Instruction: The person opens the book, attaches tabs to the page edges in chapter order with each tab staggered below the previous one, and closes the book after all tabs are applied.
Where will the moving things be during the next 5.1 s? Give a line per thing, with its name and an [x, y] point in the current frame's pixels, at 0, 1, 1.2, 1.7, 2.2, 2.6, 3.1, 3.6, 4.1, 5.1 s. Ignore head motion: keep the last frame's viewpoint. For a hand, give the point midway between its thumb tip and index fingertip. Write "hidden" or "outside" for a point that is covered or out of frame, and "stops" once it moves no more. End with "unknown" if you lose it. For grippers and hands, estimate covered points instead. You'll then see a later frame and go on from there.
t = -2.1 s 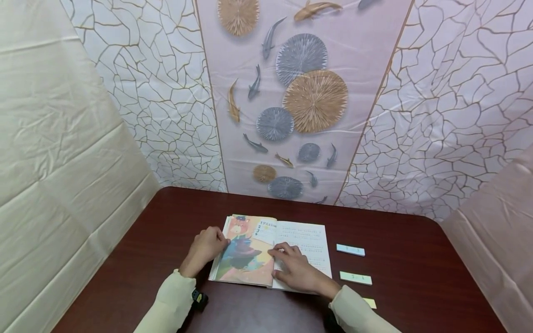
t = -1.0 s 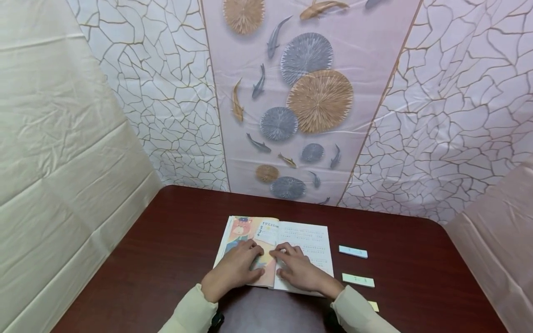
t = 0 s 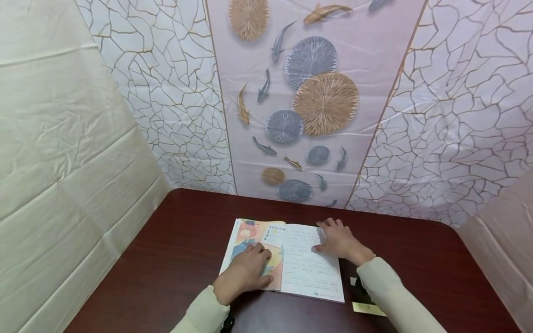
left hand: [276, 267] [276, 267] [276, 267] [276, 267] [276, 267] [276, 266] [271, 254] [247, 228] [242, 241] [260, 248]
right hand: [318, 235] [326, 225] [330, 220] [324, 227] [296, 252] [293, 254] [292, 253] [287, 255] [283, 256] [281, 259]

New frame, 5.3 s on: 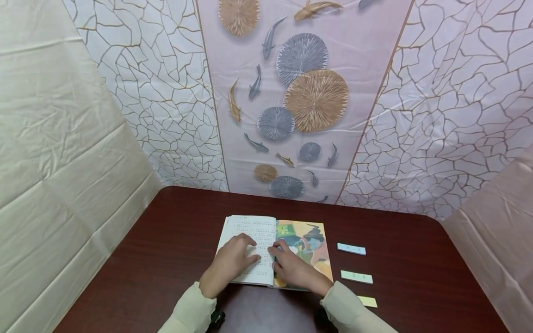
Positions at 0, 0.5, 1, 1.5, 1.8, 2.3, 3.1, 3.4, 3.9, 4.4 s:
left hand: [263, 252] [272, 260] [272, 263] [273, 265] [273, 265] [273, 265] [274, 266] [273, 253] [259, 226] [238, 235]
right hand: [274, 255] [274, 254] [287, 245] [312, 231] [312, 232] [315, 224] [308, 231] [290, 243] [278, 256] [280, 258]

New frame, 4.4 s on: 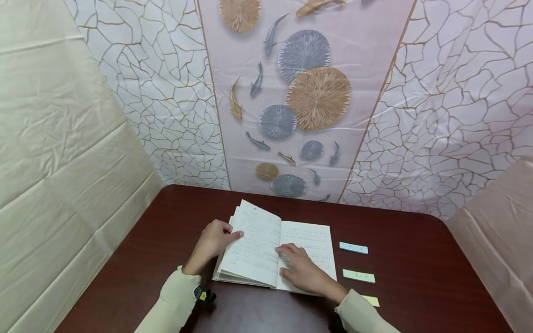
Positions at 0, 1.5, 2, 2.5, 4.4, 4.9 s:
left hand: [239, 234] [271, 261] [272, 264] [272, 264] [271, 265] [268, 256]
right hand: [282, 257] [284, 257] [291, 249] [314, 232] unknown

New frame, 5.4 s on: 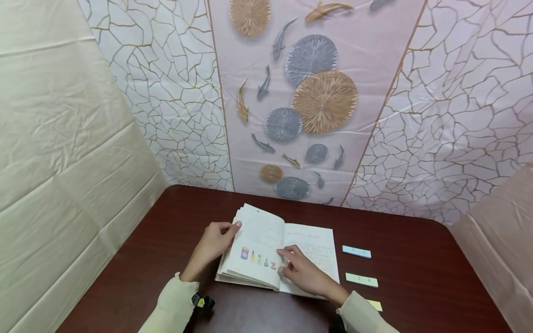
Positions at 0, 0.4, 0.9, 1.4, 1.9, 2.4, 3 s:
left hand: [246, 228] [242, 233] [241, 240] [264, 254] [274, 262] stops
right hand: [282, 257] [278, 257] [277, 259] [277, 261] [278, 260] [294, 254] [322, 237]

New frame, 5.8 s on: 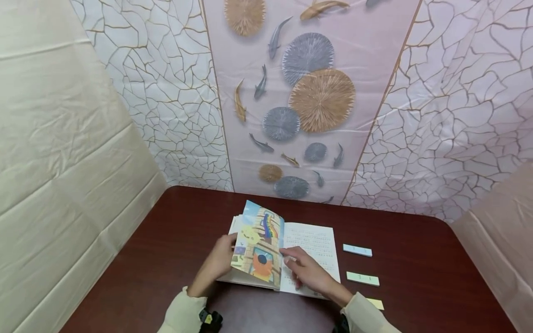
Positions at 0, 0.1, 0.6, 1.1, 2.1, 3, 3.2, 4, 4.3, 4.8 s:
left hand: [256, 240] [247, 232] [242, 237] [240, 242] [274, 260] [276, 266] stops
right hand: [286, 251] [285, 252] [281, 256] [280, 258] [281, 260] [314, 239] [319, 237] [327, 236] [349, 244] [360, 251]

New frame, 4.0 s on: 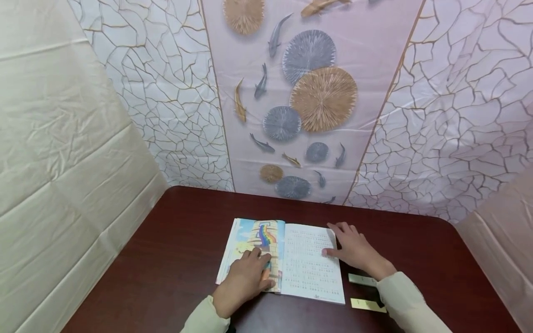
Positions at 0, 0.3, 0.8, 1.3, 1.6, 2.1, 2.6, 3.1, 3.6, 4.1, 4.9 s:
blue sticky tab pad: [359, 251] [359, 251] [360, 251] [348, 252] [318, 265] [302, 276] [299, 276] [299, 277] [297, 276] [299, 276] [324, 264]
left hand: [278, 270] [279, 270] [279, 269] [279, 269] [277, 268] [286, 269] [292, 277] [291, 278] [291, 277] [297, 277] [293, 282]
right hand: [329, 237] [351, 245] [363, 252] [350, 254] [323, 266] [308, 277] [312, 280] [304, 278] [308, 276] [303, 276] [319, 263]

